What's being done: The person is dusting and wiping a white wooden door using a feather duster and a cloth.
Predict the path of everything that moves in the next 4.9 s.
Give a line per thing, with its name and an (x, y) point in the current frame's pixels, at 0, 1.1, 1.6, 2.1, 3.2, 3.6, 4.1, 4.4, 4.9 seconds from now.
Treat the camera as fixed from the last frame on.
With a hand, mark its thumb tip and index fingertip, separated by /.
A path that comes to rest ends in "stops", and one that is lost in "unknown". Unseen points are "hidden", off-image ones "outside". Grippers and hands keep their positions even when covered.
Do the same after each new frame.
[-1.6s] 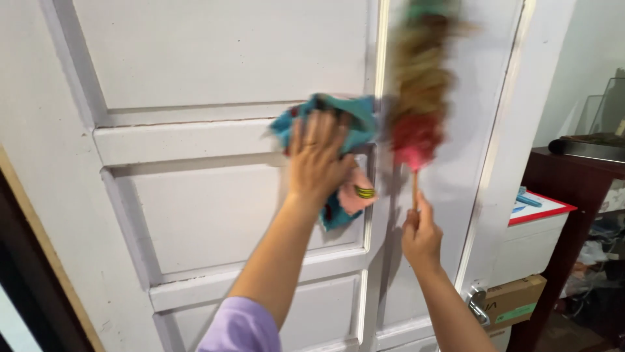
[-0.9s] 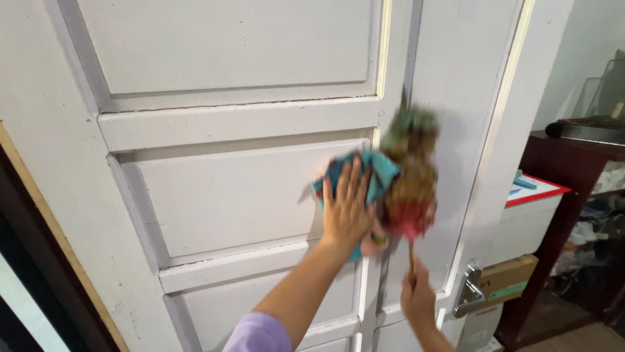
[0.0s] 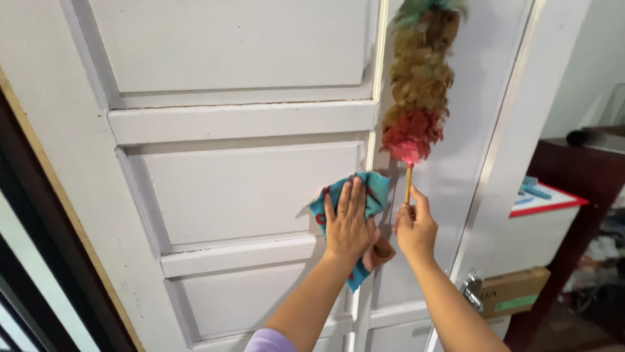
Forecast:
blue and pink cloth: (355, 213) (350, 245) (352, 242) (353, 239) (344, 242) (339, 242) (249, 254) (285, 247) (294, 254)
multicolored feather duster: (418, 96) (377, 228) (412, 72) (496, 23) (394, 195) (393, 238) (380, 322) (389, 280) (413, 282)
left hand: (369, 220)/(359, 188) (362, 250)/(359, 225) (359, 243)/(357, 225) (361, 240)/(357, 219) (359, 245)/(356, 225) (347, 248)/(347, 225) (257, 253)/(251, 235) (292, 250)/(286, 230) (301, 246)/(297, 230)
right hand: (401, 211)/(409, 194) (395, 309)/(398, 290) (425, 184)/(430, 165) (458, 135)/(466, 113) (389, 285)/(396, 268) (386, 317)/(388, 307) outside (414, 326)/(410, 320) (474, 310)/(459, 296)

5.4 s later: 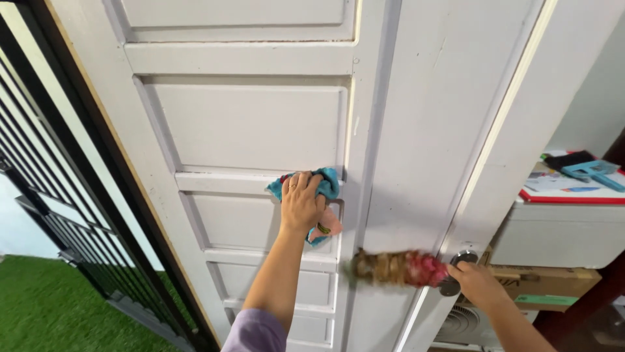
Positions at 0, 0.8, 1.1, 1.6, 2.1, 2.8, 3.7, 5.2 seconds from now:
blue and pink cloth: (312, 198) (310, 195) (315, 194) (314, 198) (314, 198) (314, 195) (352, 195) (191, 194)
multicolored feather duster: (400, 269) (430, 260) (446, 274) (467, 261) (474, 276) (486, 264) (451, 196) (356, 190)
left hand: (320, 196)/(319, 178) (319, 193)/(320, 175) (321, 194)/(321, 176) (320, 193)/(320, 178) (319, 193)/(320, 180) (319, 193)/(320, 178) (372, 199)/(370, 172) (200, 204)/(188, 173)
right hand: (464, 274)/(448, 260) (492, 284)/(476, 264) (518, 285)/(495, 265) (541, 280)/(515, 261) (557, 294)/(530, 271) (582, 303)/(552, 277) (506, 242)/(506, 227) (416, 203)/(415, 198)

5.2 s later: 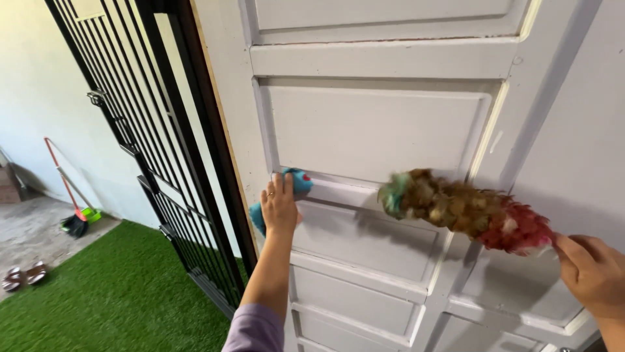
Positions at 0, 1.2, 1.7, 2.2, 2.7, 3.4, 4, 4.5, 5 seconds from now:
blue and pink cloth: (285, 194) (265, 179) (271, 184) (270, 184) (272, 182) (271, 154) stops
multicolored feather duster: (469, 212) (534, 254) (329, 136) (335, 137) (449, 143) (325, 145) outside outside (302, 1)
left hand: (292, 205)/(285, 173) (266, 177)/(263, 160) (272, 182)/(271, 167) (272, 181)/(271, 166) (275, 182)/(273, 165) (281, 157)/(275, 137) stops
right hand: (561, 241)/(560, 234) (581, 328)/(585, 318) (396, 163)/(385, 153) (403, 145)/(391, 139) (410, 202)/(413, 198) (351, 197)/(355, 192) (329, 53)/(332, 38) (334, 63)/(332, 40) (354, 77)/(354, 63)

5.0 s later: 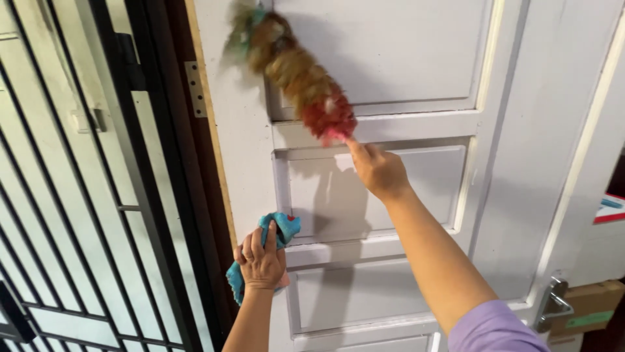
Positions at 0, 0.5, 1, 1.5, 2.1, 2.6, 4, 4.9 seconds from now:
blue and pink cloth: (267, 246) (269, 246) (271, 246) (270, 247) (302, 210) (305, 213) (250, 244) (226, 261)
multicolored feather duster: (300, 83) (374, 55) (445, 106) (413, 155) (419, 156) (486, 41) (431, 282) (309, 307)
left hand: (277, 243)/(273, 224) (277, 243)/(274, 224) (277, 242)/(277, 224) (277, 241)/(278, 224) (312, 211)/(310, 185) (314, 213)/(312, 189) (271, 241)/(263, 218) (243, 259)/(233, 233)
right hand: (362, 148)/(361, 136) (358, 135)/(362, 119) (412, 180)/(420, 172) (394, 234)/(400, 223) (424, 231)/(431, 218) (475, 117)/(483, 102) (405, 340)/(413, 332) outside

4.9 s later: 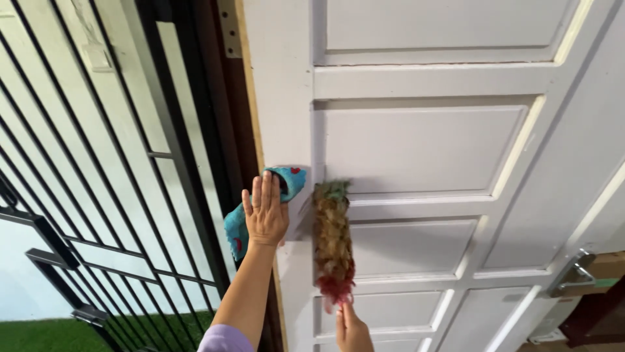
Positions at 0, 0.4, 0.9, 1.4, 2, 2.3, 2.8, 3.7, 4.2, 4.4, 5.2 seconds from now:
multicolored feather duster: (333, 246) (328, 160) (427, 233) (320, 259) (336, 287) (387, 268) (346, 277) (444, 274) (426, 264) (416, 292) (366, 255)
left hand: (281, 200)/(273, 176) (277, 201)/(271, 175) (277, 201)/(273, 178) (281, 204)/(272, 179) (281, 207)/(281, 185) stops
right hand: (339, 311)/(342, 296) (328, 236)/(334, 219) (414, 298)/(419, 289) (335, 319)/(340, 299) (360, 326)/(354, 306) (401, 317)/(399, 305) (380, 321)/(369, 309) (396, 302)/(389, 303) (375, 291)/(369, 293) (375, 293)/(368, 294) (401, 289)/(397, 283)

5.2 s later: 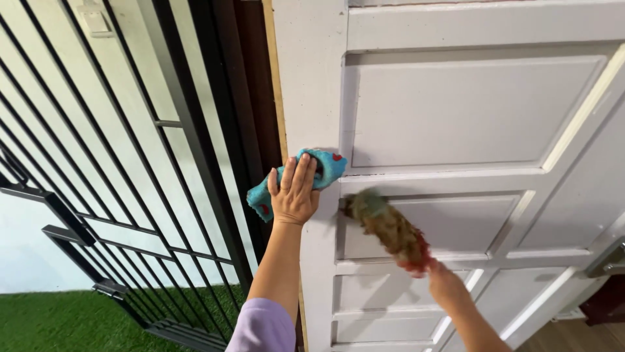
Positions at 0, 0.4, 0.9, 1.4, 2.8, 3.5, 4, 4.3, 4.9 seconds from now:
blue and pink cloth: (297, 179) (297, 178) (300, 181) (300, 181) (445, 186) (428, 190) (332, 208) (309, 247) (295, 280)
multicolored feather duster: (393, 233) (391, 230) (391, 267) (481, 270) (572, 242) (556, 243) (442, 165) (351, 135) (345, 201)
left hand: (310, 183)/(313, 158) (309, 183)/(311, 158) (315, 186)/(315, 161) (314, 185)/(315, 161) (465, 189)/(480, 167) (449, 193)/(463, 172) (346, 206)/(342, 183) (321, 251)/(303, 228) (275, 255)/(273, 249)
right hand: (431, 267)/(426, 261) (444, 257)/(434, 246) (460, 265)/(449, 256) (565, 282)/(540, 271) outside outside (525, 191)/(522, 184) (436, 177)/(429, 159) (447, 198)/(415, 190)

